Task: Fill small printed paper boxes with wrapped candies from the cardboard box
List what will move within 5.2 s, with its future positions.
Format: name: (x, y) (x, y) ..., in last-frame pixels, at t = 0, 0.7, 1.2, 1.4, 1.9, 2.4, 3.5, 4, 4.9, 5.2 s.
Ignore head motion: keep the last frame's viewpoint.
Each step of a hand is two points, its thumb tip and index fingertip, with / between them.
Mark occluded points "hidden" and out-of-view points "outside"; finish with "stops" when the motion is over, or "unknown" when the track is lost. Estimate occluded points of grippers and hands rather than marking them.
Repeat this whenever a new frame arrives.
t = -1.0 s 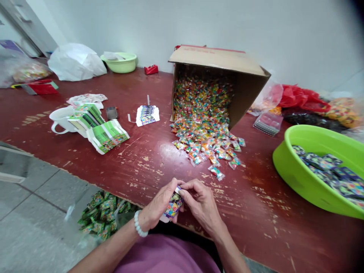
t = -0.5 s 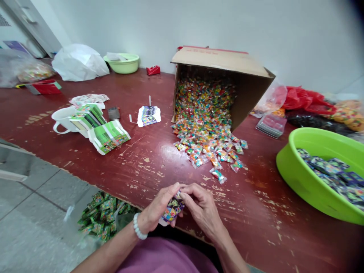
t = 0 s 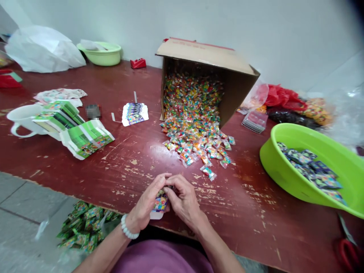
small purple printed paper box: (160, 202) (136, 183) (128, 191) (132, 193) (124, 186) (125, 179) (131, 184) (126, 181) stops
clear packet of yellow and green candies: hidden (162, 147) (159, 153) (158, 158) (157, 167) (140, 186) (156, 181) (158, 174) stops
left hand: (164, 183)/(171, 176) (137, 176)/(134, 168) (129, 189)/(131, 178) (131, 198)/(133, 190) (132, 185)/(133, 177) (141, 180)/(135, 171) (141, 180)/(139, 180) (136, 178)/(134, 178) (132, 177)/(132, 178) (132, 177)/(132, 178)
right hand: (166, 188)/(162, 185) (166, 149)/(172, 148) (164, 156)/(166, 161) (165, 161)/(167, 166) (164, 169)/(164, 172) (150, 184)/(149, 184) (160, 179)/(161, 178) (181, 144)/(179, 141) (176, 143)/(179, 140) (175, 147)/(180, 145)

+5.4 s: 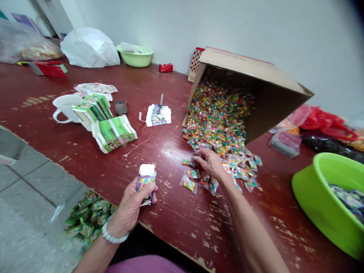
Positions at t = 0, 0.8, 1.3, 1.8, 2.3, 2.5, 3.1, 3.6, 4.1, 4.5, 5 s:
small purple printed paper box: (146, 184) (145, 184) (145, 182) (144, 182) (147, 180) (147, 181) (146, 180) (148, 177) (147, 186) (151, 190) (167, 203)
clear packet of teal and multicolored candies: (188, 162) (179, 159) (179, 159) (176, 162) (175, 162) (174, 163) (174, 164) (168, 168) (163, 187) (168, 191) (176, 191)
left hand: (157, 183)/(154, 184) (154, 183)/(152, 184) (155, 183)/(153, 184) (154, 181)/(152, 181) (156, 179)/(154, 176) (155, 180)/(153, 177) (155, 179)/(153, 177) (160, 177)/(154, 173) (164, 190)/(158, 177) (167, 194)/(161, 182) (180, 214)/(178, 198)
right hand: (196, 156)/(196, 154) (205, 152)/(203, 150) (194, 155)/(194, 154) (183, 158)/(183, 156) (183, 161)/(183, 161) (180, 160)/(180, 154) (174, 167)/(177, 163) (169, 172)/(173, 162) (170, 187)/(172, 175) (171, 192)/(173, 180) (178, 193)/(178, 178)

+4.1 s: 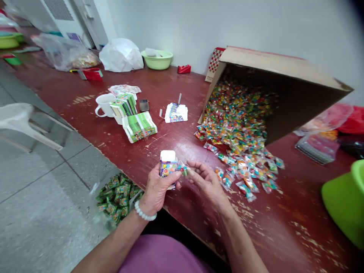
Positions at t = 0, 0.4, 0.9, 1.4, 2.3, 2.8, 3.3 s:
small purple printed paper box: (168, 168) (171, 172) (184, 185) (189, 189) (185, 199) (186, 200) (188, 201)
clear packet of teal and multicolored candies: (182, 169) (186, 173) (193, 174) hidden hidden hidden hidden
left hand: (183, 172)/(176, 163) (185, 175)/(179, 167) (195, 194)/(193, 183) (196, 184)/(197, 180) (191, 177)/(195, 183) (191, 179)/(194, 190) (192, 180)/(198, 185)
right hand: (188, 170)/(188, 163) (189, 174)/(189, 168) (195, 177)/(194, 166) (201, 179)/(198, 177) (195, 190)/(191, 189) (193, 184)/(188, 187) (195, 185)/(191, 189)

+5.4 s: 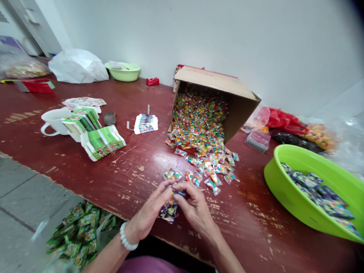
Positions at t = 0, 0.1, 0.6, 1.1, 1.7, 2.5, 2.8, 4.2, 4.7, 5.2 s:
small purple printed paper box: (170, 206) (174, 206) (239, 174) hidden hidden hidden hidden hidden hidden hidden
small purple printed paper box: (146, 123) (146, 123) (146, 123) (146, 123) (146, 123) (146, 123) (146, 123) (145, 123) (145, 123) (169, 172)
clear packet of orange, yellow and red candies: hidden hidden hidden hidden (189, 158) (183, 156) (177, 167) (155, 190) (160, 187) (165, 191)
left hand: (170, 189)/(178, 184) (176, 192)/(181, 186) (181, 158)/(184, 152) (182, 155)/(181, 152) (179, 161)/(181, 159) (178, 158)/(175, 152) (177, 171)/(176, 170) (146, 133)/(144, 128) (148, 132)/(143, 125) (164, 182)/(164, 165)
right hand: (176, 195)/(173, 189) (178, 196)/(175, 190) (249, 176)/(251, 165) (255, 175)/(259, 168) (192, 153)/(190, 149) (186, 152)/(188, 151) (181, 166)/(182, 161) (168, 192)/(163, 187) (164, 192)/(162, 183) (182, 178)/(185, 172)

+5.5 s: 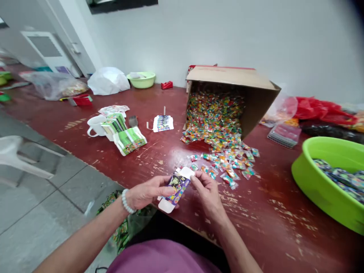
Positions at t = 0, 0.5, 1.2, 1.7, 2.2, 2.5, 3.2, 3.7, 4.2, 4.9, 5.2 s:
small purple printed paper box: (176, 188) (170, 200) (180, 187) (183, 187) (184, 198) (181, 197) (181, 195) (176, 195) (162, 174) (146, 178) (139, 178)
left hand: (176, 193)/(182, 189) (178, 213)/(182, 208) (189, 199)/(183, 196) (182, 191)/(171, 170) (181, 193)/(179, 185) (180, 189)/(180, 184) (177, 179)/(186, 199) (174, 177)/(180, 188) (158, 163)/(161, 162) (148, 183)/(159, 171) (147, 187)/(153, 171)
right hand: (190, 176)/(187, 178) (181, 188)/(179, 176) (185, 181)/(178, 181) (186, 179)/(186, 174) (187, 181)/(183, 190) (183, 185)/(182, 180) (181, 181)/(181, 184) (177, 189)/(172, 186) (206, 166)/(204, 163) (172, 186)/(178, 180) (169, 184)/(175, 185)

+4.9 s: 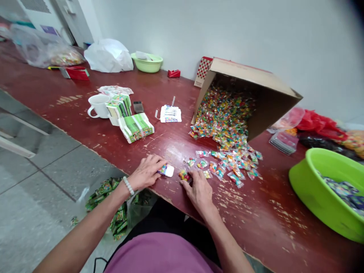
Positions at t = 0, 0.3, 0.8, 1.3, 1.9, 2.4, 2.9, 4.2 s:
small purple printed paper box: (164, 169) (160, 169) (171, 181) (171, 185) (168, 195) (185, 200) (189, 209) (190, 216)
left hand: (158, 174)/(169, 163) (158, 178)/(164, 162) (178, 191)/(181, 180) (171, 167)/(179, 174) (169, 175)/(176, 170) (186, 177)/(197, 192) (195, 188)/(200, 186) (198, 196)/(205, 189)
right hand: (184, 180)/(188, 174) (182, 178)/(185, 179) (180, 175)/(181, 168) (180, 179)/(184, 175) (175, 183)/(178, 171) (195, 186)/(188, 181) (201, 196)/(194, 189) (199, 206)/(193, 197)

